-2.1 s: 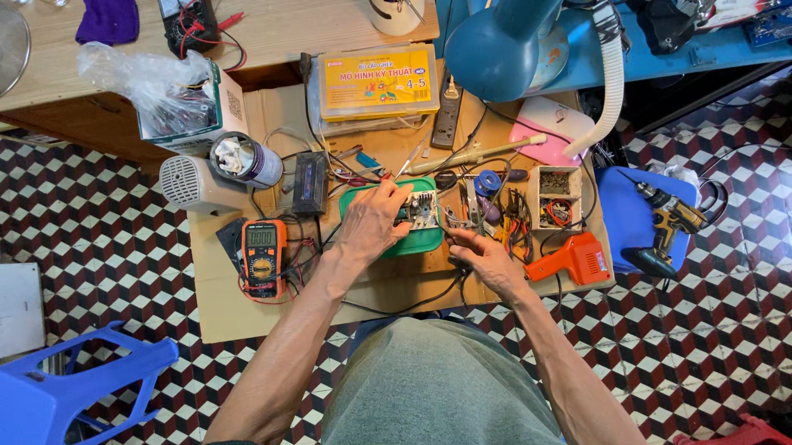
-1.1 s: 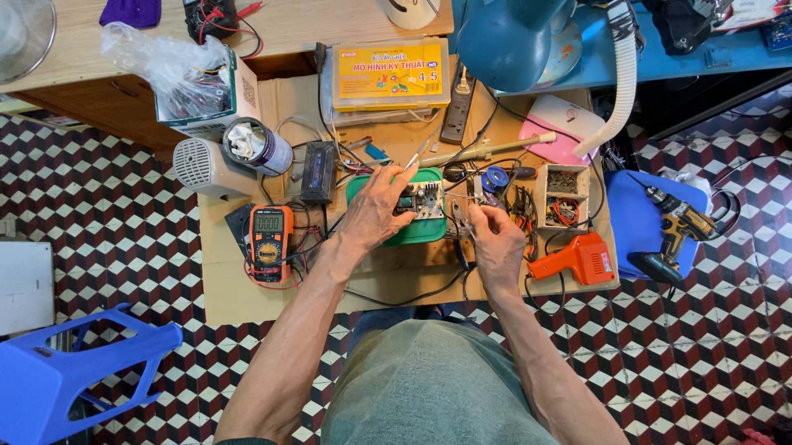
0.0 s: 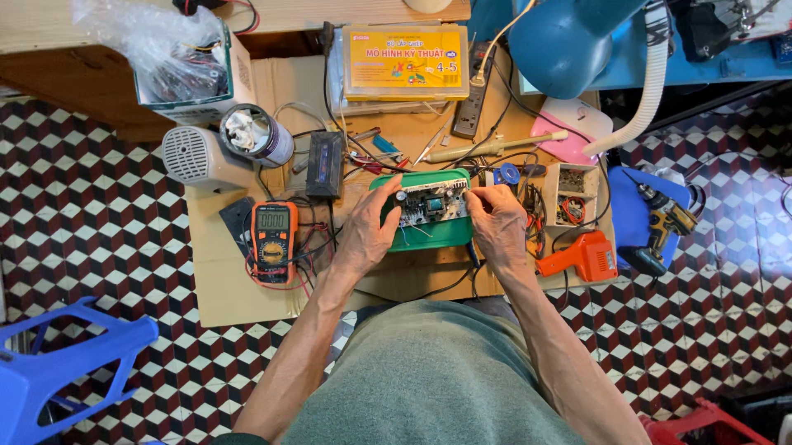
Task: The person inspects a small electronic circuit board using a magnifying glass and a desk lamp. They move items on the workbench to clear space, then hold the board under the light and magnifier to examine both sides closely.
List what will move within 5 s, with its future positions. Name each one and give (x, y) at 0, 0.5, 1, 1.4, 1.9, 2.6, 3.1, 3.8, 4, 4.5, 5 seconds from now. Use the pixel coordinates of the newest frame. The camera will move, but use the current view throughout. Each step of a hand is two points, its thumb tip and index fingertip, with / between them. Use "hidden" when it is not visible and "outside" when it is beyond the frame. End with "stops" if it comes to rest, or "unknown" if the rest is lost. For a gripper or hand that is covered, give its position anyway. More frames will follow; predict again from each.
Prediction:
small green circuit board: (432, 203) (425, 189) (419, 193) (421, 199) (415, 190) (413, 191) (415, 191) (439, 191) (441, 192) (438, 194) (441, 202)
left hand: (397, 210)/(396, 176) (403, 190)/(395, 173) (406, 197)/(388, 186) (409, 209)/(396, 189) (403, 201)/(390, 178) (392, 197)/(379, 180) (397, 199)/(384, 185) (436, 216)/(402, 169) (438, 217)/(406, 169) (430, 224)/(411, 194) (421, 235)/(410, 214)
right hand: (470, 197)/(471, 194) (458, 186)/(453, 176) (451, 180)/(441, 166) (454, 188)/(445, 176) (453, 185)/(443, 173) (446, 192)/(441, 175) (449, 201)/(432, 175) (474, 172)/(463, 162) (475, 175)/(464, 164) (472, 178)/(463, 165) (474, 188)/(467, 174)

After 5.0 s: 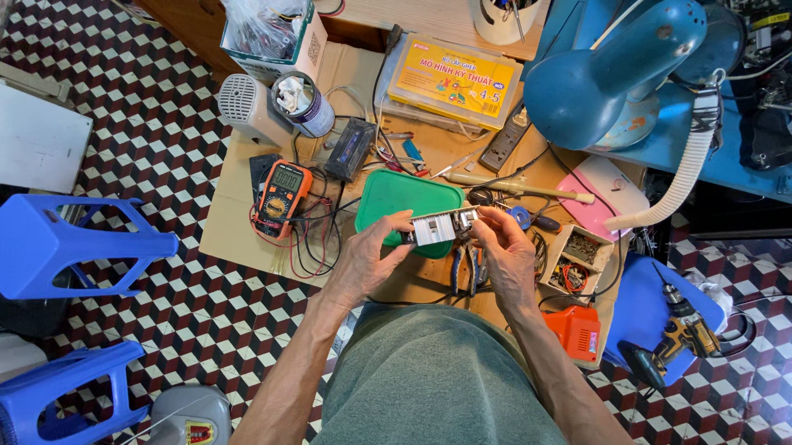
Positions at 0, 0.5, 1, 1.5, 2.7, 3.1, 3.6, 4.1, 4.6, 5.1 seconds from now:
small green circuit board: (442, 226) (455, 208) (533, 176) (504, 172) (494, 184) stops
left hand: (409, 250)/(405, 226) (416, 208)/(436, 175) (512, 162)/(509, 166) (491, 168)/(498, 169) (497, 170)/(501, 171) (494, 166)/(490, 170) (482, 163)/(488, 170) (483, 163)/(491, 165) (484, 184)/(488, 164) (483, 185)/(486, 166)
right hand: (479, 225)/(480, 210) (479, 230)/(489, 206) (525, 201)/(543, 198) (488, 208)/(510, 198) (509, 190)/(511, 179) (504, 188)/(512, 185) (512, 190)/(514, 189) (519, 190)/(516, 191) (519, 188)/(516, 187) (522, 187)/(520, 182)

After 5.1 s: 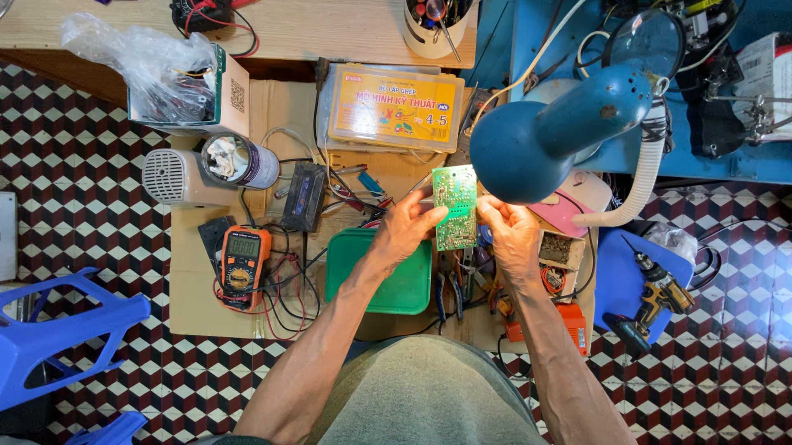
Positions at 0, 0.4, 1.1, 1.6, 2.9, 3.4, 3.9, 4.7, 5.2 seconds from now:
small green circuit board: (454, 208) (453, 206) (444, 207) (424, 237) (410, 265) (407, 265) (407, 264) (407, 259) (408, 252)
left hand: (442, 211)/(441, 186) (443, 210)/(440, 189) (435, 217)/(421, 199) (419, 256)/(408, 240) (407, 288)/(391, 270) (405, 287)/(389, 268) (404, 286)/(386, 267) (404, 283)/(385, 264) (407, 272)/(387, 250)
right hand: (481, 205)/(478, 198) (481, 227)/(474, 212) (479, 234)/(476, 212) (471, 240)/(466, 214) (447, 254)/(442, 233) stops

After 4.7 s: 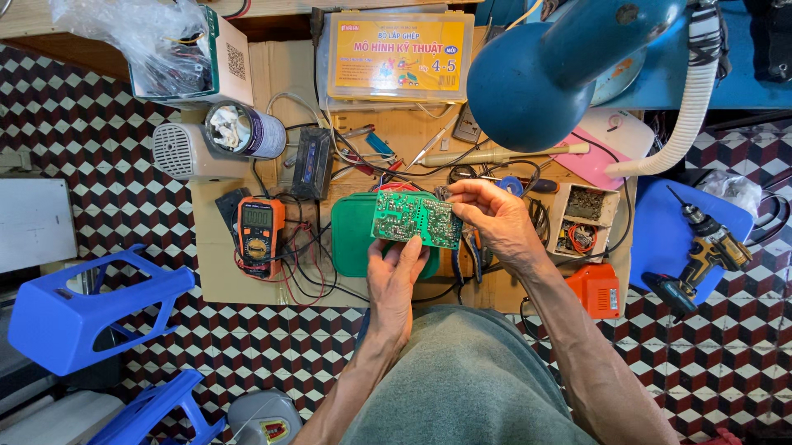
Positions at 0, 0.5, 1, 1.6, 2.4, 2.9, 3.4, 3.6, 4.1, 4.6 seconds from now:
small green circuit board: (417, 219) (417, 211) (438, 191) (444, 168) (450, 129) (446, 127) (446, 129) stops
black magnifying glass with stand: (773, 43) (773, 43) (773, 43) (773, 43) outside outside (679, 214) (482, 237) (456, 231) (485, 206)
left hand: (413, 243)/(395, 226) (414, 231)/(395, 210) (438, 207)/(418, 179) (441, 175)/(438, 158) (452, 132)/(455, 107) (448, 130)/(451, 106) (450, 132)/(453, 109) (453, 137)/(459, 116) (452, 146)/(461, 130) (451, 142)/(456, 120)
right hand: (458, 206)/(450, 191) (461, 205)/(454, 192) (483, 204)/(475, 187) (547, 216)/(535, 201) outside outside (670, 255)/(649, 251) (501, 278)/(491, 272) (476, 271)/(472, 239) (497, 249)/(501, 212)

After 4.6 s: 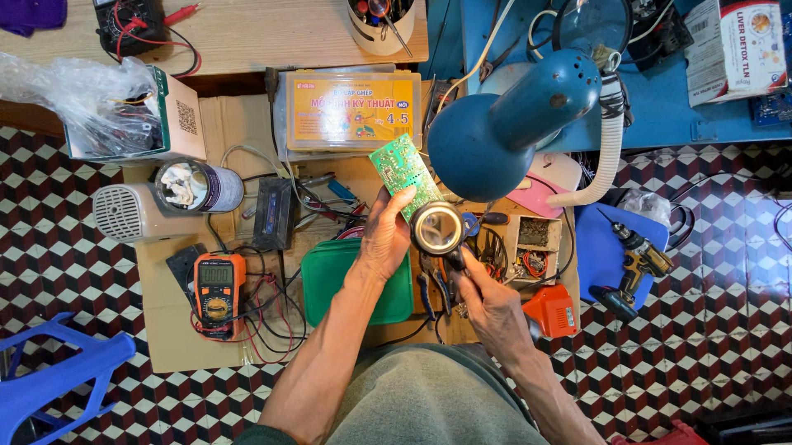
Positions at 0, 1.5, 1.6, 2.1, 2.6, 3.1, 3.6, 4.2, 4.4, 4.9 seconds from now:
black magnifying glass with stand: (445, 244) (447, 222) (447, 222) (447, 222) (446, 222) (446, 221) (445, 225) stops
right hand: (460, 282)/(460, 247) (459, 261)/(461, 231) (459, 262)/(462, 231) (459, 261)/(463, 231) (459, 261)/(463, 230) (458, 259)/(462, 226) (459, 263)/(463, 232) stops

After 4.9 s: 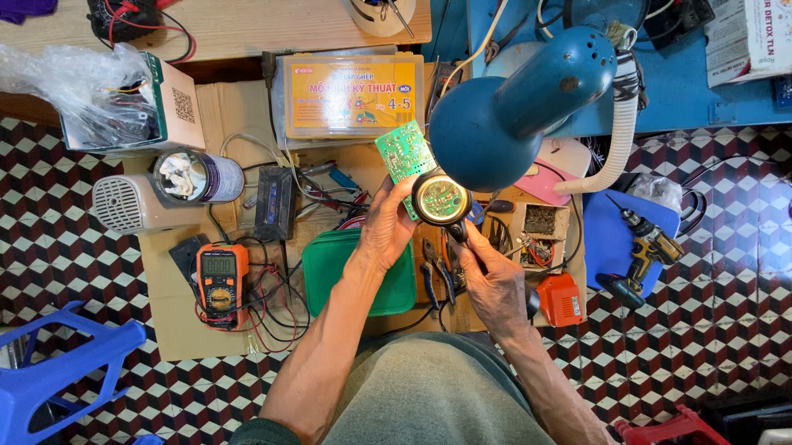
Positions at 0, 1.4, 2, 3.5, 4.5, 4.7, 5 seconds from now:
black magnifying glass with stand: (449, 216) (445, 225) (443, 226) (444, 231) (442, 239) stops
right hand: (461, 252)/(465, 222) (456, 263)/(459, 231) (455, 263)/(458, 232) (453, 270)/(457, 239) (453, 278)/(458, 245) (455, 277)/(459, 247) (452, 281)/(456, 251)

